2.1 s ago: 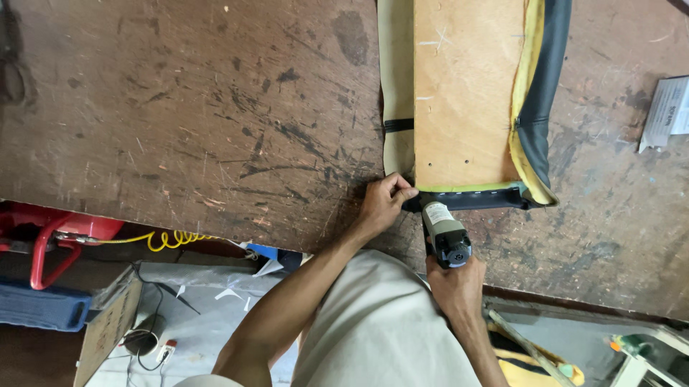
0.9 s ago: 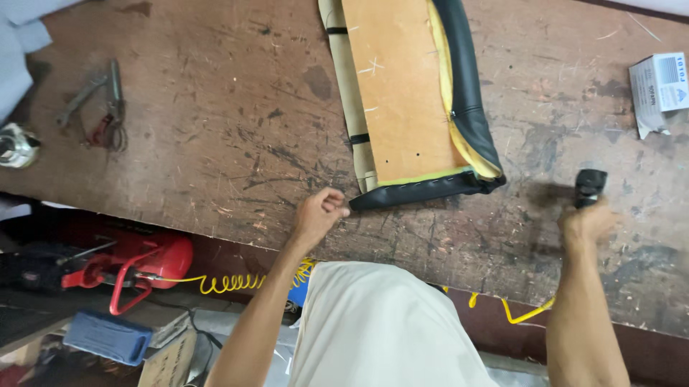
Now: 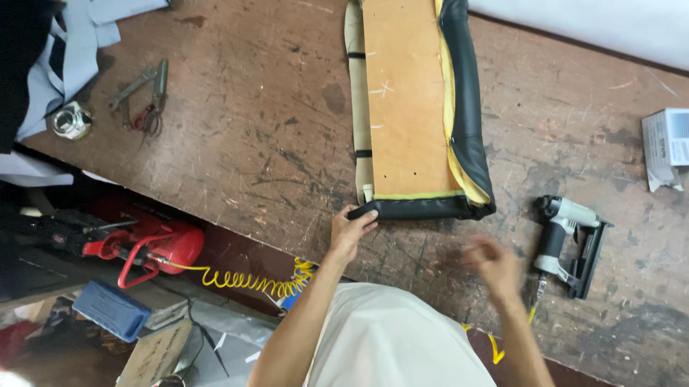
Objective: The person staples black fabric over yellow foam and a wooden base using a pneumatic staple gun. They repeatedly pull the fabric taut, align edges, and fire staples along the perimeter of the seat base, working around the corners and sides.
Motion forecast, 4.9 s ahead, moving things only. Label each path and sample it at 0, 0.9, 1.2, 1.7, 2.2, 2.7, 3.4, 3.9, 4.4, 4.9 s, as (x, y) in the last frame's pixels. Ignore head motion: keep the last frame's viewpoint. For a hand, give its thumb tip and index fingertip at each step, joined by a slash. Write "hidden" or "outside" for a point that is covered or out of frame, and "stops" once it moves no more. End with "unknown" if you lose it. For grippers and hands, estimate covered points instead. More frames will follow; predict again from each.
upholstered wooden seat base: (411, 90) (450, 109) (445, 111) (427, 123) (415, 123) (381, 144) (365, 163) (363, 164) (370, 168) (373, 171)
left hand: (376, 212)/(368, 210) (413, 219)/(420, 200) (420, 209)/(425, 193) (420, 207)/(401, 171) (385, 115)/(369, 133) (364, 104)/(340, 116) (369, 124)/(358, 120) (469, 188)/(455, 186) (472, 251)/(466, 237) (462, 263)/(469, 252)
right hand: (472, 246)/(471, 239) (515, 224)/(493, 223) (482, 231)/(472, 229) (489, 234)/(519, 238) (480, 239)/(509, 202) (432, 253)/(427, 226) (484, 220)/(486, 220) (476, 220)/(487, 197) (482, 236)/(486, 224) (500, 264)/(492, 241)

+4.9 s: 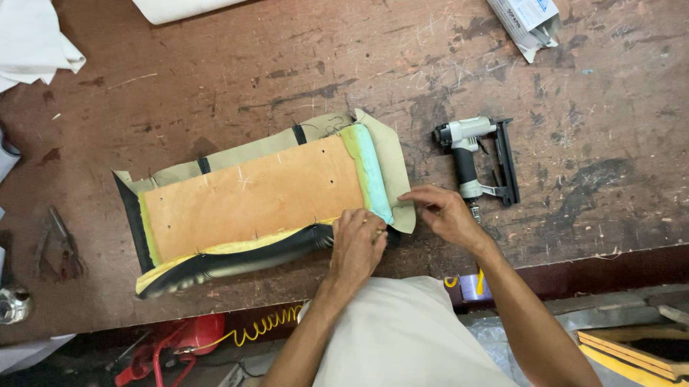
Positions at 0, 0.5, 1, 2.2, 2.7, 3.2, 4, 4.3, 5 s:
pneumatic staple gun: (477, 158) (477, 158) (477, 158) (477, 153) (474, 195) (423, 215) (415, 210) (411, 214) (405, 219)
left hand: (385, 237)/(384, 224) (395, 223)/(390, 214) (379, 214)/(378, 209) (367, 202)/(366, 196) (378, 202)/(355, 176) (379, 198)/(360, 175) (375, 203)/(363, 177) stops
right hand: (423, 214)/(402, 199) (400, 216)/(399, 206) (385, 230)/(396, 218) (449, 175)/(487, 138) (474, 221)/(475, 188) (456, 232)/(434, 198) (447, 223)/(423, 195) (444, 232)/(419, 200) (440, 239)/(414, 205)

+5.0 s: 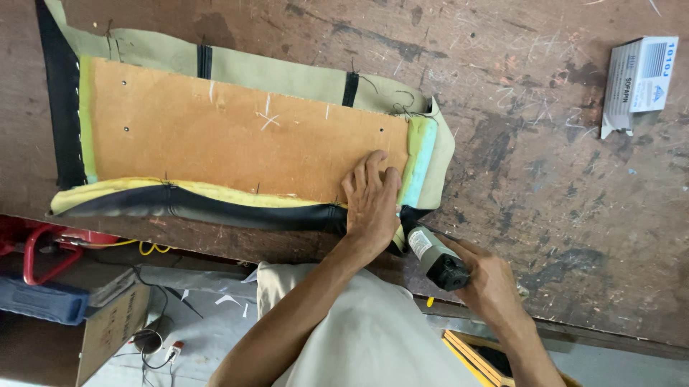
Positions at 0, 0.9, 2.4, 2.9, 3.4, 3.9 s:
upholstered wooden seat base: (256, 145) (259, 145) (277, 133) (270, 128) (263, 123) (259, 141)
pneumatic staple gun: (438, 256) (508, 200) (472, 200) stops
left hand: (392, 209)/(395, 183) (417, 195)/(423, 176) (82, 114)/(53, 99) (201, 92)/(188, 76) (388, 233)/(382, 224) (381, 240)/(375, 218)
right hand: (447, 277)/(438, 233) (486, 202)/(519, 195) (415, 157)/(428, 149) unknown

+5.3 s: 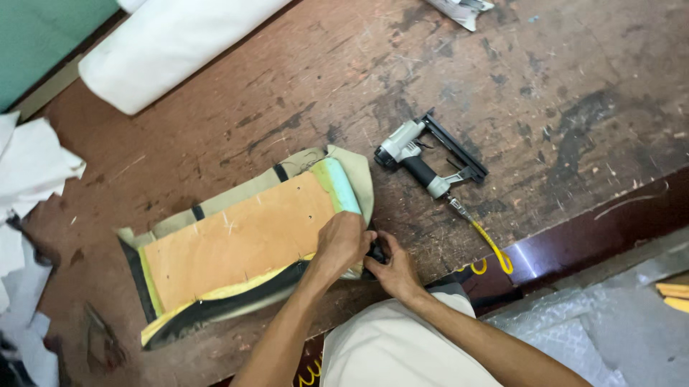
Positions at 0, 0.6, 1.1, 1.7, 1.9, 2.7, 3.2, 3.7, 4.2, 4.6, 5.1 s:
upholstered wooden seat base: (245, 245) (233, 247) (230, 253) (233, 253) (230, 249) (233, 259) (236, 258) (240, 257) (246, 257) stops
pneumatic staple gun: (428, 157) (428, 157) (428, 157) (428, 157) (428, 157) (418, 157) (456, 176) (390, 282) stops
left hand: (372, 236)/(359, 240) (363, 237)/(348, 248) (352, 248)/(341, 253) (355, 247)/(345, 254) (353, 245)/(344, 251) (355, 261)/(345, 262) (354, 258)/(341, 247) (355, 260)/(346, 252) (355, 265)/(355, 260) (357, 260)/(355, 257) (357, 268)/(356, 259)
right hand: (365, 259)/(379, 231) (357, 255)/(376, 233) (363, 257)/(381, 233) (367, 269)/(367, 258) (365, 277)/(348, 266) (405, 201)/(413, 165) (447, 190)/(464, 166) (413, 291)/(391, 261) (411, 289)/(385, 260) stops

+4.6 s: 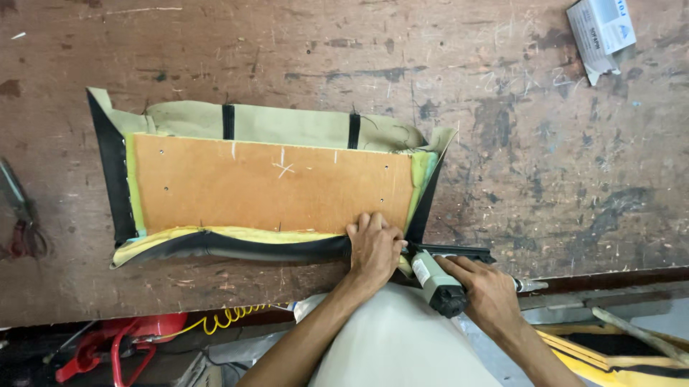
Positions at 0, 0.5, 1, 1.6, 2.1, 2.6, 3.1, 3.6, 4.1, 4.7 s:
upholstered wooden seat base: (277, 191) (277, 191) (279, 192) (280, 178) (295, 188) (293, 246) (223, 297) (275, 260) (265, 191) (247, 177)
pneumatic staple gun: (446, 277) (446, 277) (444, 270) (513, 201) (526, 166) (541, 167) stops
left hand: (403, 244)/(400, 240) (395, 251)/(398, 242) (397, 252)/(398, 241) (412, 224)/(402, 211) (432, 187)/(419, 180) (323, 251)/(317, 258) (263, 279)/(267, 287) (369, 227)/(345, 232) (386, 159)/(375, 160) (367, 145)/(357, 152)
right hand: (454, 288)/(438, 254) (453, 288)/(437, 254) (448, 281)/(429, 248) (513, 219)/(524, 192) (492, 166)/(531, 139) (365, 190)/(330, 137) (293, 226)/(293, 209) (366, 196)/(369, 192) (382, 149)/(374, 141) (407, 119)/(410, 102)

